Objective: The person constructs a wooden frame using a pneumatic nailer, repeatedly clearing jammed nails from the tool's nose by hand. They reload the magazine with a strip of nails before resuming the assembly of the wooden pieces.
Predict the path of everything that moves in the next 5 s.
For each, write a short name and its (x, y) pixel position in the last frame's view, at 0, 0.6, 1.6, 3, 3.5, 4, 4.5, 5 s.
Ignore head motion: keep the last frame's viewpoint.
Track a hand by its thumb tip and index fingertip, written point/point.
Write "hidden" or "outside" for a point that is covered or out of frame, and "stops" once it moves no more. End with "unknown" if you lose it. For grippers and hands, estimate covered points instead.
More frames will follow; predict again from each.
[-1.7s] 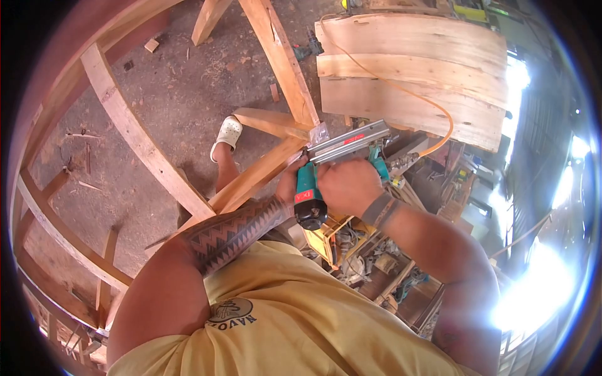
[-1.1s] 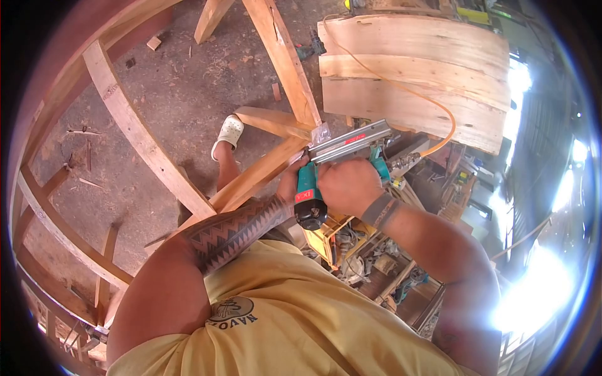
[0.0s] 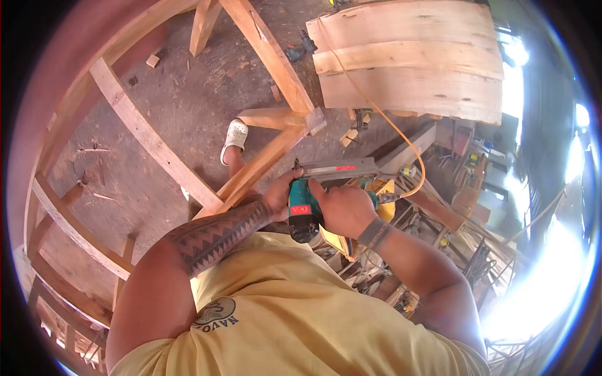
teal pneumatic nailer with orange air hose: (318, 190) (296, 222) (315, 291) (341, 293) (347, 310) (339, 298) (330, 291) (331, 295)
small silver strip of nails: hidden hidden hidden hidden hidden (378, 264) (385, 298) (382, 303)
left hand: (301, 170)/(310, 181) (292, 200)/(283, 197) (344, 267)/(322, 212) (354, 313)/(358, 287) (350, 313)/(359, 292) (350, 306)/(346, 272) (343, 301)/(336, 261) (343, 301)/(338, 270)
right hand: (327, 210)/(318, 181) (304, 263)/(310, 207) (350, 270)/(363, 246) (340, 257)/(325, 233) (410, 208)/(403, 200) (390, 257)/(396, 260) (394, 291)/(402, 292) (398, 293)/(396, 297)

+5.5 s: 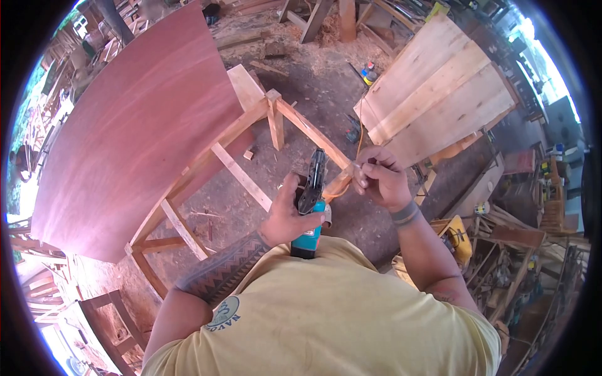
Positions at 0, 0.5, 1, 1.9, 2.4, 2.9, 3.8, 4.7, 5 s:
teal pneumatic nailer with orange air hose: (310, 203) (309, 202) (315, 209) (311, 217) (310, 222) (311, 219) (309, 221) (314, 225) (314, 222)
small silver strip of nails: (318, 177) (316, 164) (315, 150) (310, 162) (307, 166) (312, 162) (306, 163) (315, 165) (315, 162)
left hand: (321, 217)/(312, 187) (304, 173)/(307, 183) (313, 216)/(306, 195) (307, 199)/(306, 204) (300, 197)/(303, 205) (307, 206)/(306, 205) (307, 217)/(303, 201) (311, 221)/(312, 209) (311, 221)/(309, 206)
right hand: (365, 170)/(364, 168) (341, 185)/(334, 161) (323, 161)/(324, 162) (317, 185)/(320, 174) (315, 193)/(319, 181) (322, 182)/(326, 179) (312, 181)/(320, 179) (319, 181)/(326, 181) (319, 179)/(326, 178)

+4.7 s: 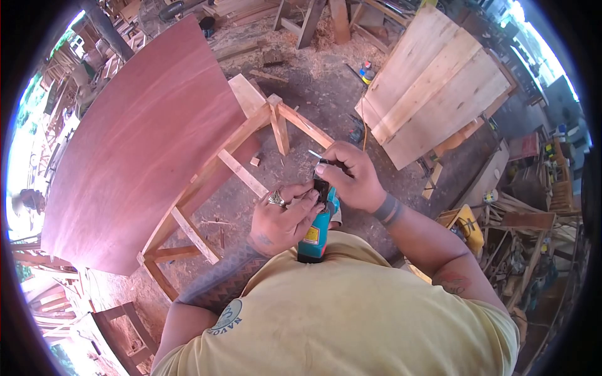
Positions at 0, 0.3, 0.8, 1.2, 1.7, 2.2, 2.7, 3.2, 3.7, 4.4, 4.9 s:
teal pneumatic nailer with orange air hose: (320, 211) (319, 209) (313, 213) (314, 214) (319, 212) (309, 206) (304, 206) (298, 204) (298, 205) (298, 210) (299, 214)
small silver strip of nails: (316, 154) (316, 151) (312, 152) (310, 154) (309, 157) (303, 152) (299, 149) (294, 147) (289, 145) (276, 150) (273, 155)
left hand: (316, 209)/(316, 196) (317, 209)/(313, 194) (314, 196)/(311, 185) (318, 200)/(318, 190) (308, 208)/(317, 191) (296, 195)/(296, 172) (296, 176)/(300, 173) (292, 169)/(290, 170) (292, 169)/(292, 171) (287, 180)/(286, 181) (296, 187)/(289, 183)
right hand: (321, 169)/(328, 169) (321, 167)/(328, 166) (314, 173)/(320, 169) (316, 170)/(323, 167) (312, 170)/(319, 169) (316, 182)/(317, 169) (313, 180)/(311, 163) (302, 184)/(296, 154) (300, 218)/(293, 159) (291, 224)/(282, 166) (291, 225)/(283, 173)

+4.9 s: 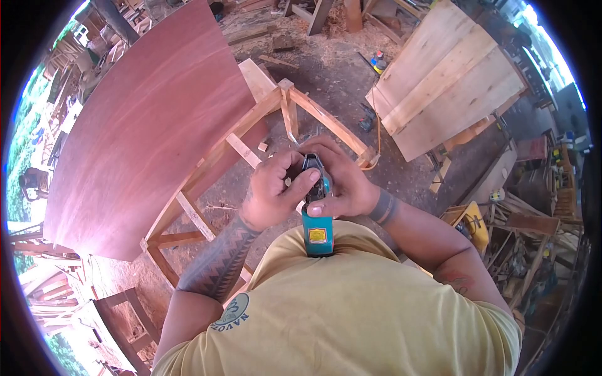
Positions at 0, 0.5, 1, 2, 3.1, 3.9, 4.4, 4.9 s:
teal pneumatic nailer with orange air hose: (317, 202) (317, 206) (315, 202) (327, 197) (356, 164) (379, 161) (378, 158) (374, 153)
small silver strip of nails: (293, 138) (291, 141) (292, 142) (369, 231) hidden hidden hidden hidden
left hand: (316, 174)/(307, 169) (315, 176)/(305, 170) (312, 177)/(306, 170) (319, 177)/(305, 177) (328, 144)/(335, 148) (374, 197)/(366, 170) (367, 192)/(366, 166) (369, 188)/(364, 165)
right hand: (309, 215)/(301, 158) (319, 191)/(302, 158) (304, 215)/(295, 161) (378, 236)/(378, 234) (377, 170)/(367, 167) (380, 165)/(383, 163) (374, 161)/(379, 158) (372, 156)/(376, 153)

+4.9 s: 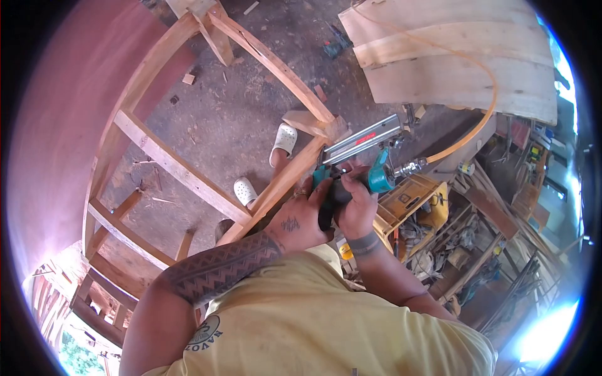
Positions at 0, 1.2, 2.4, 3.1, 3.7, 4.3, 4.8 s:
teal pneumatic nailer with orange air hose: (350, 167) (349, 163) (351, 163) (349, 161) (347, 181) (342, 232) (341, 220)
left hand: (330, 229)/(328, 181) (328, 211)/(326, 155) (330, 210)/(330, 159) (328, 206)/(326, 158) (338, 226)/(324, 179) (320, 225)/(318, 226) (337, 221)/(328, 216)
right hand: (346, 179)/(355, 171) (332, 179)/(344, 169) (331, 187)/(343, 174) (332, 180)/(344, 167) (338, 196)/(350, 178) (361, 226)/(360, 219) (362, 254)/(365, 238)

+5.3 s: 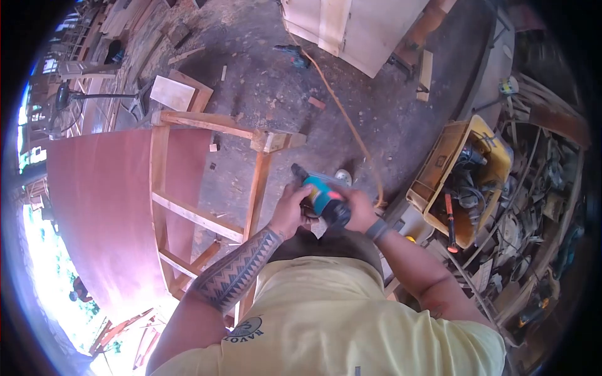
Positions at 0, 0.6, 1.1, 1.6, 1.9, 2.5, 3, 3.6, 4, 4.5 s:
teal pneumatic nailer with orange air hose: (322, 196) (362, 166) (349, 150) (335, 140) (333, 148) (317, 148) stops
left hand: (309, 186)/(307, 189) (338, 170)/(328, 152) (321, 124)/(339, 127) (309, 122)/(326, 124) (308, 139)/(322, 137) (293, 155)/(305, 150) stops
right hand: (326, 210)/(327, 189) (381, 162)/(365, 165) (364, 165)/(350, 143) (365, 158)/(375, 146) (348, 153)/(346, 149) (325, 157)/(325, 146) (327, 152)/(325, 142) stops

